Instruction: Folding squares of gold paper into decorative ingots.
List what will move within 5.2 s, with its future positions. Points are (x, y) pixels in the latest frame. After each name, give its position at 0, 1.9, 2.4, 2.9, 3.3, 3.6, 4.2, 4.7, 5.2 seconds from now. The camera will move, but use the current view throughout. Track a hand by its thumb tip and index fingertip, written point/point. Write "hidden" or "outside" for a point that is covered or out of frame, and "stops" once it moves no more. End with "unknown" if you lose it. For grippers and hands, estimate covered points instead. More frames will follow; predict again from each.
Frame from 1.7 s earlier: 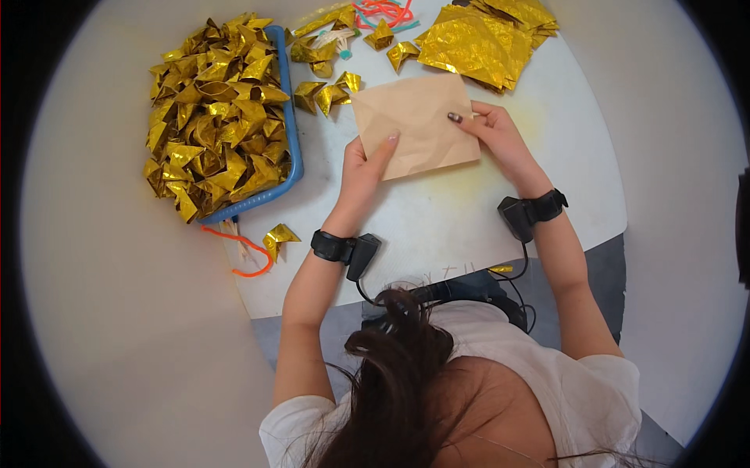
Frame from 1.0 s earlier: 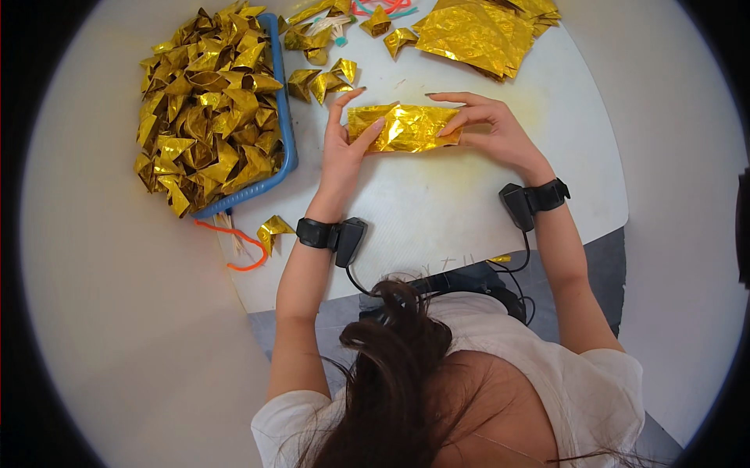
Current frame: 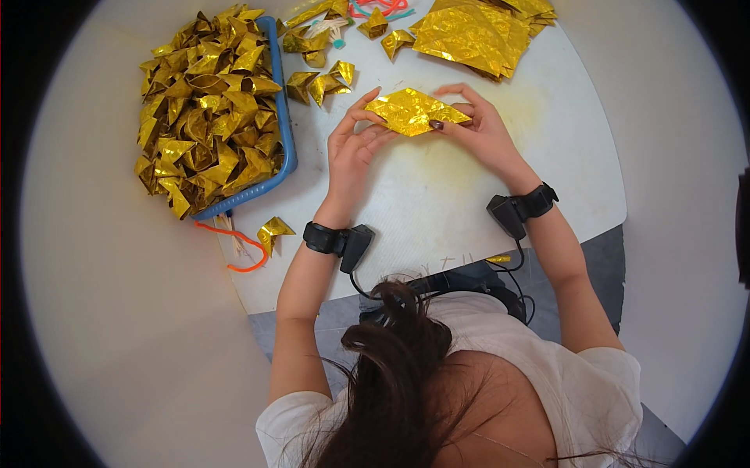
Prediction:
gold paper square (ingot): (412, 111) (394, 126) (401, 128) (406, 138) (414, 122) (414, 146) (417, 149) stops
left hand: (382, 133)/(383, 116) (371, 117)/(393, 104) (377, 118)/(397, 105) (402, 134)/(397, 104) (383, 144)/(411, 120) (409, 162)/(414, 124) (402, 150)/(405, 152) (404, 145)/(406, 137) (403, 143)/(396, 141)
right hand: (441, 124)/(436, 112) (432, 131)/(417, 113) (444, 130)/(429, 109) (445, 136)/(431, 126) (439, 126)/(431, 120) (437, 145)/(437, 125) (434, 147)/(441, 127) stops

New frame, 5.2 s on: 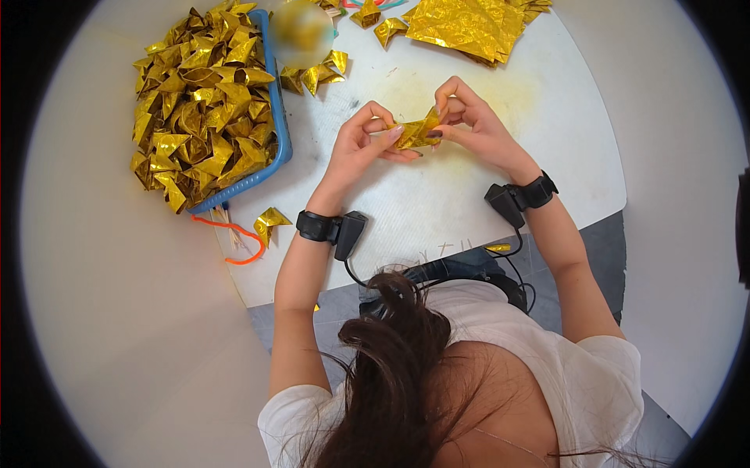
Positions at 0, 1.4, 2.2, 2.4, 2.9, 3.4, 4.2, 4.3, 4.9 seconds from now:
gold paper square (ingot): (416, 132) (413, 110) (416, 133) (412, 131) (484, 54) (118, 142) hidden hidden hidden
gold paper square (ingot): (464, 26) (464, 26) (464, 26) (464, 26) (464, 26) (464, 26) (398, 97) (404, 105) (411, 127)
left hand: (398, 129)/(391, 128) (414, 127)/(404, 111) (406, 127)/(422, 118) (397, 126)/(411, 112) (388, 109)/(397, 100) (393, 112)/(400, 102) (387, 108)/(388, 98) (392, 116)/(390, 102) (387, 120)/(379, 91)
right hand: (434, 132)/(440, 112) (431, 102)/(431, 94) (424, 124)/(431, 105) (428, 122)/(436, 106) (506, 65)/(506, 44) (451, 70)/(441, 33) (456, 89)/(448, 84) (458, 92)/(448, 89) (467, 127)/(444, 105)

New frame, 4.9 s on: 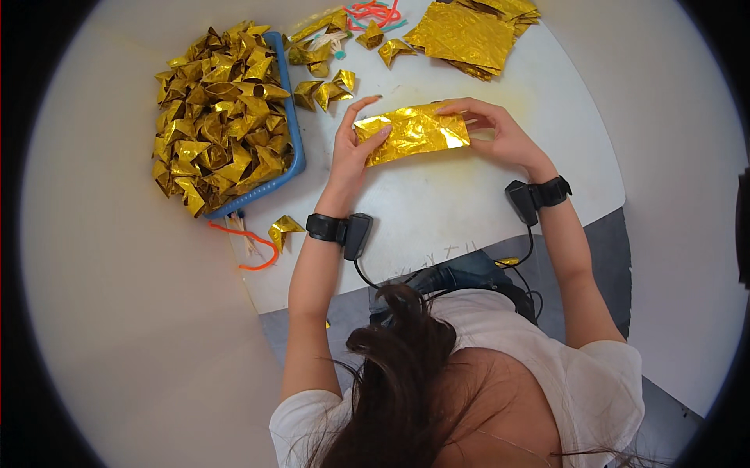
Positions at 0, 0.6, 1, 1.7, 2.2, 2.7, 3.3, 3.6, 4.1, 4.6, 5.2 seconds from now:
gold paper square (ingot): (412, 132) (423, 115) (415, 116) (422, 119) (437, 131) (422, 124) (423, 127) (427, 129) (426, 121) (425, 131) (434, 127)
left hand: (392, 132)/(384, 106) (380, 122)/(384, 101) (394, 126)/(395, 114) (404, 133)/(396, 102) (413, 144)/(402, 103) (412, 147)/(394, 113) (414, 151)/(404, 130) (412, 145)/(414, 127) (397, 141)/(399, 130) (392, 125)/(393, 104) (428, 156)/(429, 140)
right hand: (466, 135)/(443, 115) (460, 102)/(460, 114) (460, 107)/(454, 94) (453, 121)/(440, 102) (455, 121)/(448, 97) (470, 141)/(448, 113) (457, 135)/(450, 118) (451, 130)/(447, 118) (455, 135)/(449, 120) (461, 143)/(439, 130) (445, 125)/(440, 123)

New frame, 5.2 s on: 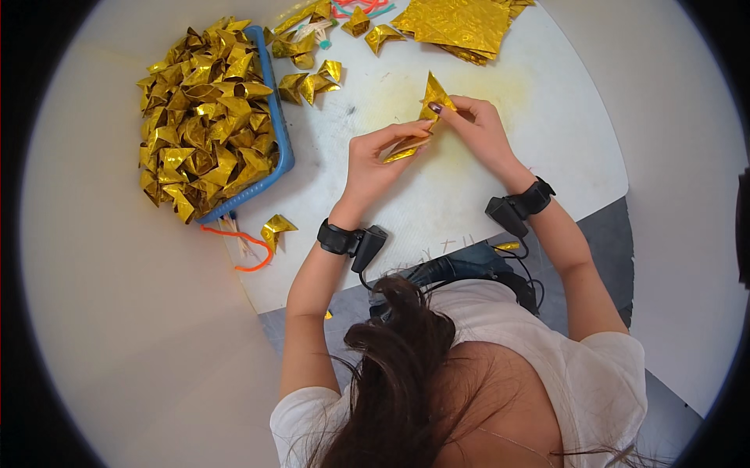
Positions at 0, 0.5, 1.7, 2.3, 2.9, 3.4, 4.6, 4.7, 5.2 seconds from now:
gold paper square (ingot): (427, 117) (399, 122) (417, 150) (414, 153) (419, 150) (411, 120) (410, 137) (409, 145) (424, 111)
left hand: (422, 147)/(422, 130) (376, 114)/(385, 104) (409, 150)/(402, 151) (400, 140)/(402, 147) (418, 150)/(413, 136) (408, 130)/(394, 117) (401, 129)/(421, 128) (400, 131)/(419, 132) (388, 117)/(403, 109)
right hand: (439, 113)/(434, 111) (434, 131)/(419, 108) (441, 140)/(436, 127) (442, 145)/(435, 138) (448, 137)/(439, 138) (429, 131)/(430, 125) (427, 137)/(434, 121) (427, 141)/(431, 124) (446, 117)/(455, 105)

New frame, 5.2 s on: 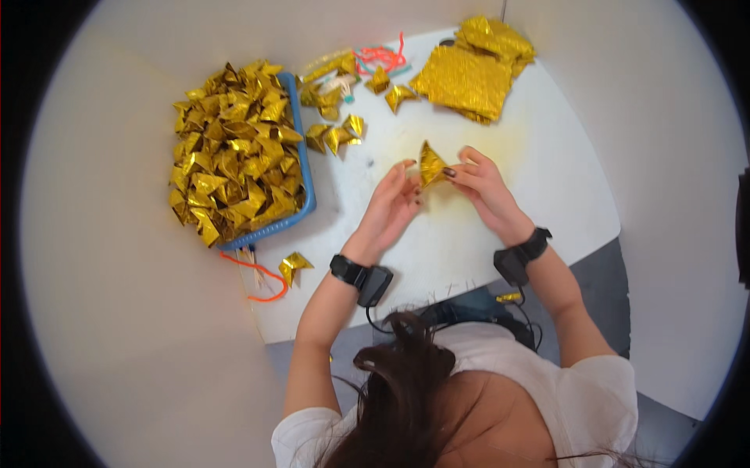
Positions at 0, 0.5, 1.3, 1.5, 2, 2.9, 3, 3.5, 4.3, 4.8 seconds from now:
gold paper square (ingot): (431, 165) outside (204, 83) stops
gold paper square (ingot): (463, 80) (463, 80) (469, 68) (434, 94) (427, 178) (419, 172) (417, 169) (419, 165) (413, 175) (396, 169)
left hand: (400, 171)/(413, 164) (399, 176)/(410, 164) (405, 174)/(414, 163) (389, 163)/(391, 144) (383, 174)/(391, 166) (403, 184)/(409, 171) (399, 181)/(405, 171) (404, 185)/(399, 154) (408, 192)/(410, 175) (377, 164)/(396, 153)
right hand: (452, 172)/(460, 161) (452, 131)/(439, 97) (478, 99)/(473, 86) (461, 100)/(453, 95) (461, 154)/(446, 143) (448, 166)/(440, 158) (448, 164)/(438, 156) (441, 167)/(434, 152) (435, 168)/(431, 156) (427, 176)/(419, 159)

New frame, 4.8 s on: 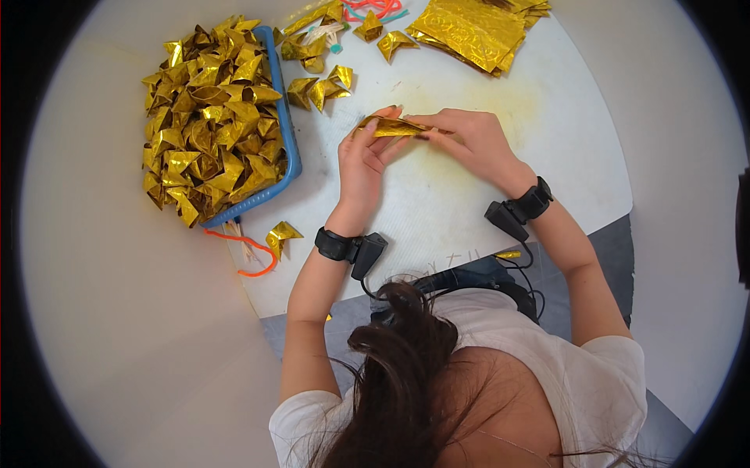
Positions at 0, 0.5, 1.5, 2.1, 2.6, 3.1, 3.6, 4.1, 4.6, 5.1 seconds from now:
gold paper square (ingot): (393, 126) (393, 124) (410, 144) (414, 130) (420, 122) (421, 147) (416, 133) (706, 84) hidden hidden
gold paper square (ingot): (469, 32) (469, 32) (469, 32) (469, 32) (469, 32) (469, 32) (469, 32) (469, 32) (469, 32) (466, 48)
left hand: (371, 121)/(392, 109) (356, 118)/(394, 113) (392, 142)/(394, 142) (412, 141)/(402, 119) (418, 141)/(405, 114) (408, 138)/(426, 132) (396, 130)/(417, 124) (382, 125)/(398, 104) (396, 126)/(405, 110) (386, 124)/(384, 99)
right hand: (428, 135)/(419, 116) (438, 131)/(428, 119) (432, 140)/(422, 147) (432, 127)/(429, 133) (434, 122)/(432, 110) (431, 138)/(424, 123) (439, 129)/(438, 117) (693, 96)/(693, 96) (461, 71)/(458, 38) (490, 67)/(481, 53)

